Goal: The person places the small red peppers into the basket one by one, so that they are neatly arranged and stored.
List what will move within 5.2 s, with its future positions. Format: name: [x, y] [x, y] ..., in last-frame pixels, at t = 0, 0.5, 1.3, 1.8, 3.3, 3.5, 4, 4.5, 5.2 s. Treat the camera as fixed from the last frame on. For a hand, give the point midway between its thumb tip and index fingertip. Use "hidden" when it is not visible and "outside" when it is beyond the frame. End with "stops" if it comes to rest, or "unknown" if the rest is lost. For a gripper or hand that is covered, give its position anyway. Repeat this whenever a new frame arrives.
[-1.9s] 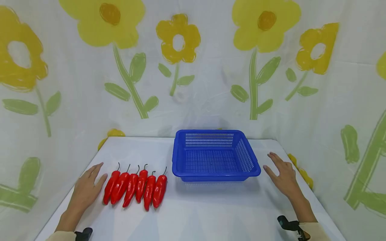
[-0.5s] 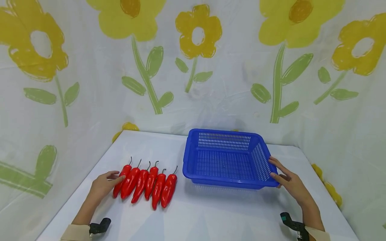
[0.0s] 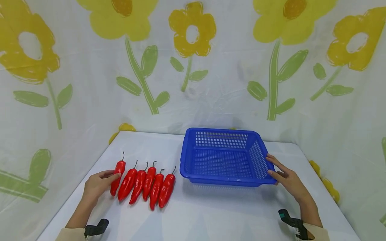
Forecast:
small red pepper: [117, 177] [132, 166] [165, 157] [184, 150] [234, 148] [236, 151] [241, 155] [246, 158] [247, 163]
left hand: [114, 175] [128, 167] [161, 155] [181, 146] [232, 145] [235, 148] [240, 151] [245, 155] [246, 161]

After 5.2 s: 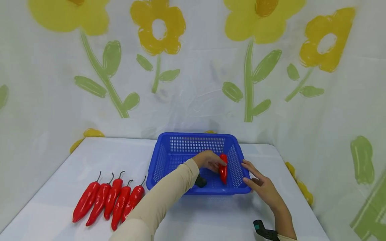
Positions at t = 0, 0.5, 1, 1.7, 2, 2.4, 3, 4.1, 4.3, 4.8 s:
left hand: [223, 166] [220, 163] [219, 159] [207, 157] [197, 158] [181, 161] [167, 161] [124, 160] [115, 162] [97, 167]

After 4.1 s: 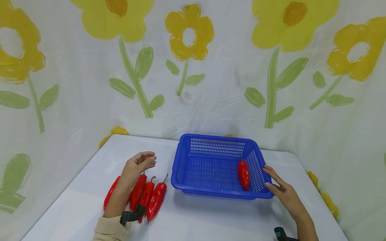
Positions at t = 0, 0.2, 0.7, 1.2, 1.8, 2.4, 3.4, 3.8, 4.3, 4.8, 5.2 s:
small red pepper: [110, 193] [110, 193] [110, 193] [110, 193] [110, 193] [114, 191] [142, 173] [159, 167] [172, 160] [184, 156] [195, 153]
left hand: [151, 157] [143, 158] [127, 161] [116, 170] [113, 180] [112, 188] [138, 170] [153, 164] [167, 155] [180, 151] [191, 148]

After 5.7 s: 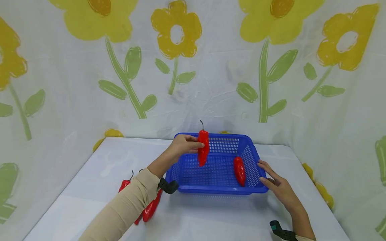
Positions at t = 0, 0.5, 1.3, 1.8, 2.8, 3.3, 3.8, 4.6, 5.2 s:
small red pepper: [203, 147] [215, 153] [224, 162] [225, 166] [230, 169] stops
left hand: [200, 144] [211, 149] [221, 160] [222, 161] [226, 162] [228, 156] [220, 155] [200, 153] [181, 155]

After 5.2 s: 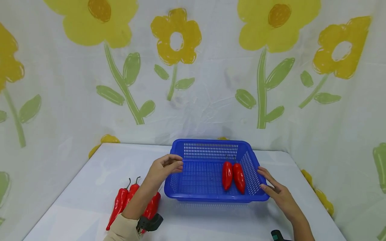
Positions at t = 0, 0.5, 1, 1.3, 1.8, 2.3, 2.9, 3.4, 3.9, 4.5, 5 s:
small red pepper: [119, 207] [119, 207] [119, 207] [119, 207] [119, 207] [119, 207] [119, 207] [117, 208] [123, 199] [131, 188] [156, 173]
left hand: [180, 162] [166, 164] [153, 167] [144, 169] [127, 175] [119, 180] [117, 194] [117, 198] unknown

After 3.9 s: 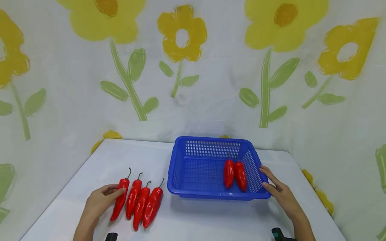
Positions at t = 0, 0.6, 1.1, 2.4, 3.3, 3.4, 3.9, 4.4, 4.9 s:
small red pepper: [126, 194] [134, 184] [160, 169] [200, 156] [214, 165] [215, 165] [217, 167] [218, 169] [220, 170]

